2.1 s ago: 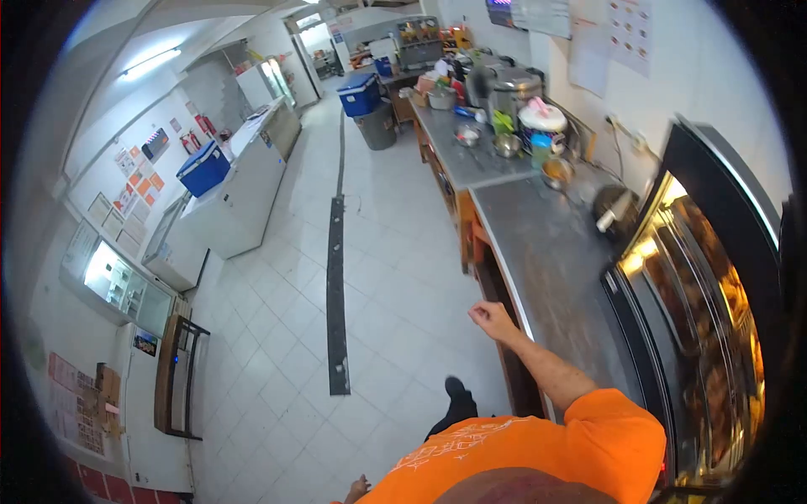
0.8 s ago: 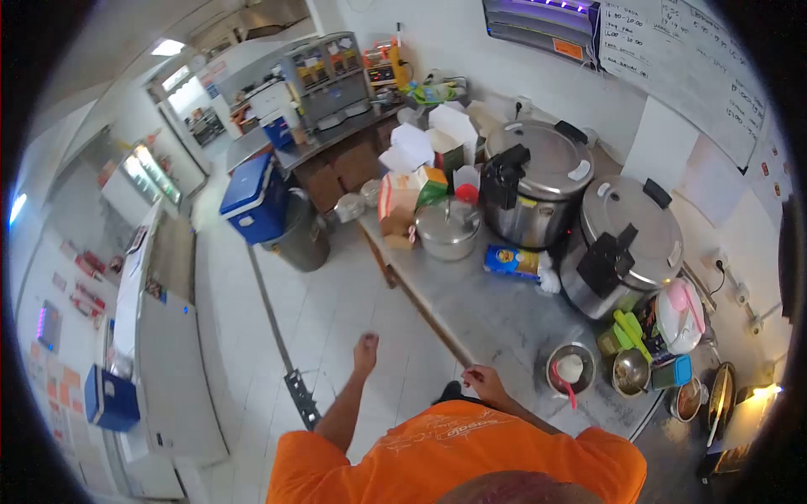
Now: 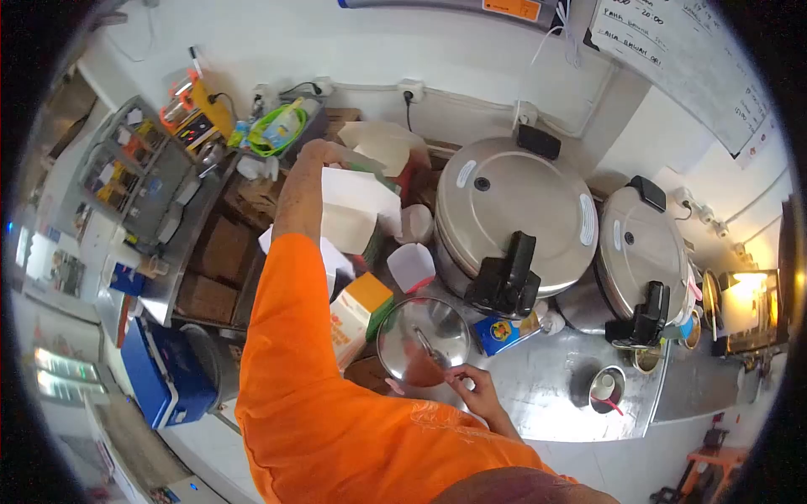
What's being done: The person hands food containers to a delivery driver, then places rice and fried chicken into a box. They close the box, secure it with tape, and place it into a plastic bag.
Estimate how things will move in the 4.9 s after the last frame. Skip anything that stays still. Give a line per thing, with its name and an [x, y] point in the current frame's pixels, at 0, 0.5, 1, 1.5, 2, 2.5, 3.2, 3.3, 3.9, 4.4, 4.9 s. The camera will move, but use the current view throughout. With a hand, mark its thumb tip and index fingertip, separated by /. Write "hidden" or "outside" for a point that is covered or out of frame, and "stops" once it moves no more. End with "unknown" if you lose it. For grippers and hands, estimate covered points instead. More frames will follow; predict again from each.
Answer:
red and white paper takeout box: [385, 149] [385, 149] [385, 149] [388, 153] [373, 112] [525, 375] [561, 403] stops
green and white paper takeout box: [353, 160] [342, 155] [345, 170] [323, 161] stops
steel rice cooker lid with black handle: [644, 256] [644, 256] [644, 256] [644, 256] [644, 256] [644, 256] [644, 256] [645, 257] [684, 216] [657, 175] [662, 190]
paper-wrapped rice ball: hidden hidden hidden hidden hidden hidden hidden hidden [704, 332] [642, 264] [636, 269]
left hand: [348, 168]/[334, 164] [364, 183]/[359, 177] [390, 145]/[384, 138] [407, 172]/[400, 168] [400, 124]/[397, 123] [571, 455]/[576, 436] [680, 337]/[682, 301] [672, 333]/[669, 298] [737, 294]/[738, 245] [701, 266]/[700, 260] [699, 268]/[700, 259]
right hand: [451, 379]/[449, 375] [448, 360]/[447, 353] [484, 366]/[484, 361] [486, 376]/[486, 373] [497, 397]/[497, 393] [583, 422]/[583, 402] [618, 408]/[608, 399] [620, 394]/[602, 387] [671, 384]/[667, 383] [633, 269]/[625, 265] [626, 272]/[619, 258]

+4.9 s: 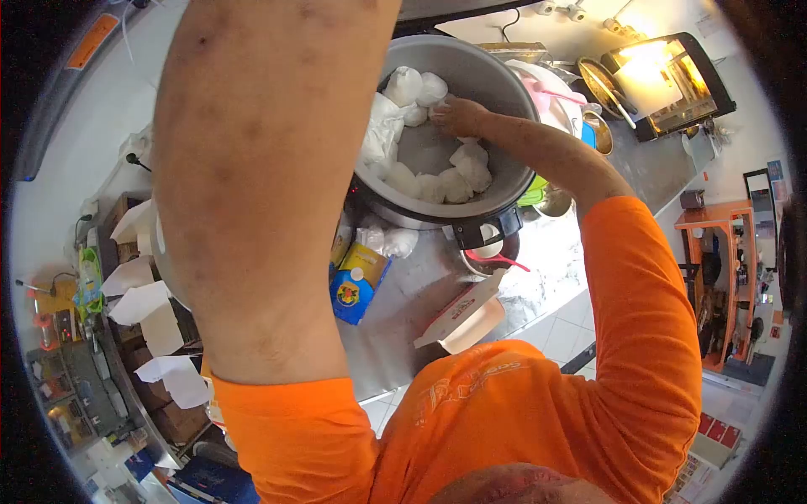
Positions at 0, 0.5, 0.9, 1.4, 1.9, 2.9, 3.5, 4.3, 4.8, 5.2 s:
red and white paper takeout box: [465, 318] [465, 318] [465, 318] [551, 322] [654, 210] [682, 155] stops
steel rice cooker lid with black handle: [448, 8] [448, 105] stops
paper-wrapped rice ball: [456, 123] [550, 310] [603, 336] [647, 349] [680, 234] [673, 160] stops
clear plastic glove: hidden hidden hidden hidden [594, 112] [594, 112] [590, 114] [701, 157] [704, 152] [703, 149]
left hand: [553, 72]/[551, 59] [581, 216]/[584, 144] [420, 351]/[392, 350] [526, 348]/[512, 342] [650, 221]/[639, 221] [614, 121]/[610, 110] [606, 128]/[602, 126] [708, 164]/[709, 162] stops
right hand: [451, 130]/[432, 121] [549, 310]/[538, 280] [606, 332]/[596, 317] [649, 354]/[648, 335] [687, 249]/[691, 241] [685, 200]/[683, 198] [676, 174]/[673, 171] [706, 159]/[707, 158] [710, 152]/[705, 149] [708, 149]/[703, 144]

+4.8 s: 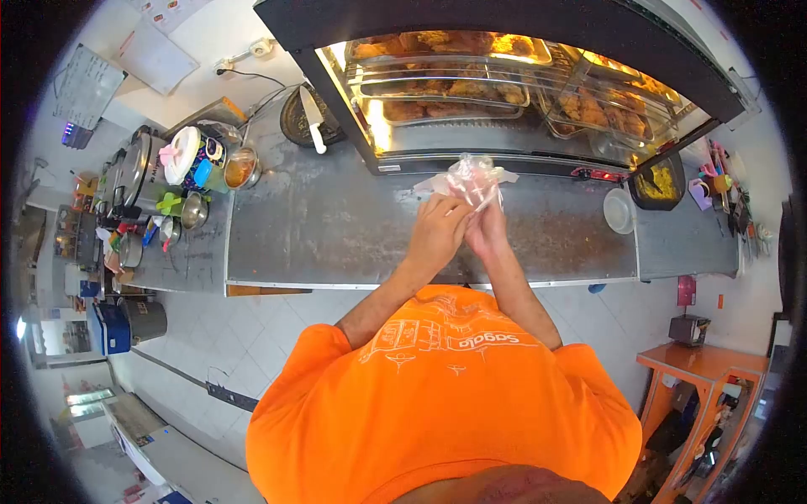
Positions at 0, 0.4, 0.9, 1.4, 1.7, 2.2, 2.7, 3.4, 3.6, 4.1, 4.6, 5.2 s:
piece of fried chicken: hidden hidden hidden hidden hidden hidden [388, 90] [394, 87] [412, 102] [481, 202] stops
sliding glass door of food warmer: [444, 94] [444, 94] [444, 94] [440, 96] [532, 94] stops
clear plastic glove: [474, 180] [488, 176] [494, 173] [442, 195] [403, 89] [414, 80] [415, 89] [426, 102] [443, 129] [508, 214] [412, 201] [312, 145]
left hand: [469, 220]/[471, 210] [474, 211]/[475, 206] [453, 192]/[448, 172] [411, 137]/[387, 112] [339, 175]/[322, 151] [301, 232]/[297, 222] [315, 215]/[315, 205] [333, 221]/[335, 211] [335, 226]/[337, 217] [352, 225]/[353, 217] [389, 250]/[402, 249] [290, 160]/[299, 149]
right hand: [490, 179]/[468, 170] [493, 172]/[483, 162] [510, 166]/[499, 145] [416, 190]/[418, 179] [368, 89]/[388, 74] [375, 75]/[393, 67] [382, 83]/[397, 80] [398, 91]/[405, 89] [415, 111]/[420, 106] [482, 205]/[486, 203] [397, 195]/[399, 195] [295, 133]/[298, 138]

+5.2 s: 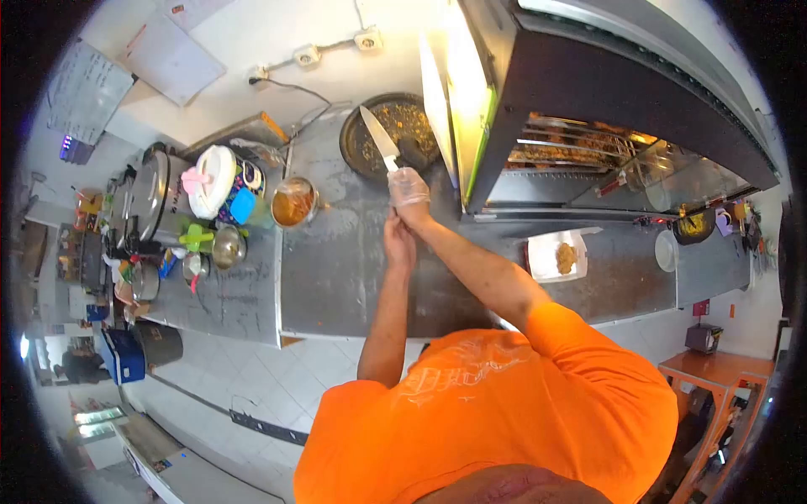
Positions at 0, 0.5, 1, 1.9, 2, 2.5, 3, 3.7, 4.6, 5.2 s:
red and white paper takeout box: [557, 255] [557, 255] [557, 255] [602, 276] [632, 285] [711, 273] [748, 265] [739, 263] [741, 267] [747, 269]
paper-wrapped rice ball: [542, 262] [542, 262] [542, 262] [580, 283] [613, 282] [703, 275] [747, 265] hidden hidden hidden
piece of fried chicken: [566, 258] [566, 258] [579, 269] [602, 287] [630, 296] [709, 277] [750, 269] hidden hidden hidden
sliding glass door of food warmer: [649, 176] [649, 176] [638, 173] [555, 146] [555, 146] [555, 146] hidden hidden hidden hidden
clear plastic glove: [407, 190] [376, 150] [368, 168] [368, 168] [368, 168] hidden hidden hidden hidden hidden
left hand: [394, 213]/[400, 197] [357, 137]/[378, 136] [394, 199]/[394, 197] [559, 263]/[551, 262] [591, 274]/[587, 276] [695, 261]/[686, 261] [729, 244]/[724, 238] [728, 267]/[724, 259] [727, 267]/[720, 266] [729, 280]/[733, 265]
right hand: [392, 176]/[394, 182] [415, 192]/[408, 182] [599, 202]/[612, 186] [641, 394]/[642, 385] [649, 394]/[651, 386] [705, 359]/[704, 356] [750, 268]/[754, 259] [733, 264]/[730, 261] [733, 260]/[729, 260] [734, 277]/[734, 269]

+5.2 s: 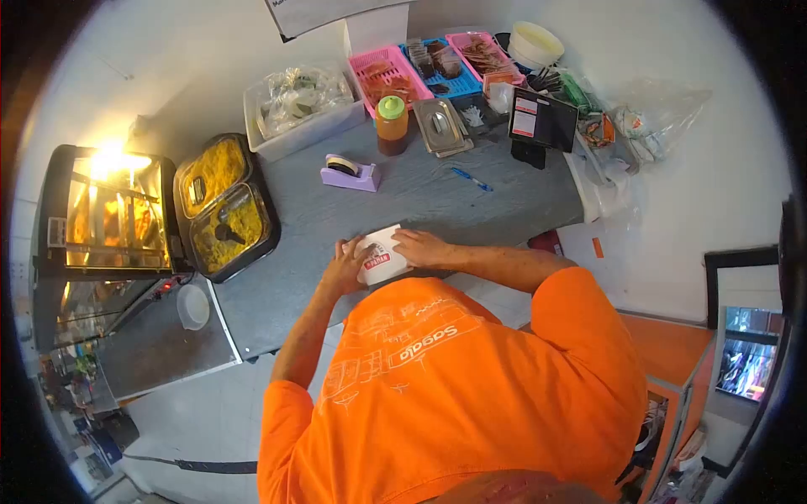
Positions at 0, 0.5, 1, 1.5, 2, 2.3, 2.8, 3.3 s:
red and white paper takeout box: [382, 255] [377, 245] [373, 232] [313, 239] [308, 235] [326, 274] [350, 338] [424, 435]
left hand: [363, 286]/[372, 249] [373, 279]/[378, 255] [376, 271]/[372, 242] [339, 270]/[318, 246] [333, 260]/[315, 233] [322, 277]/[306, 248] [359, 280]/[339, 261] [535, 422]/[546, 413]
right hand: [409, 264]/[398, 249] [412, 259]/[403, 248] [369, 175]/[370, 170] [389, 183]/[391, 185] [334, 247]/[350, 256] [360, 275]/[368, 277] [463, 396]/[467, 394] [536, 479]/[535, 475]

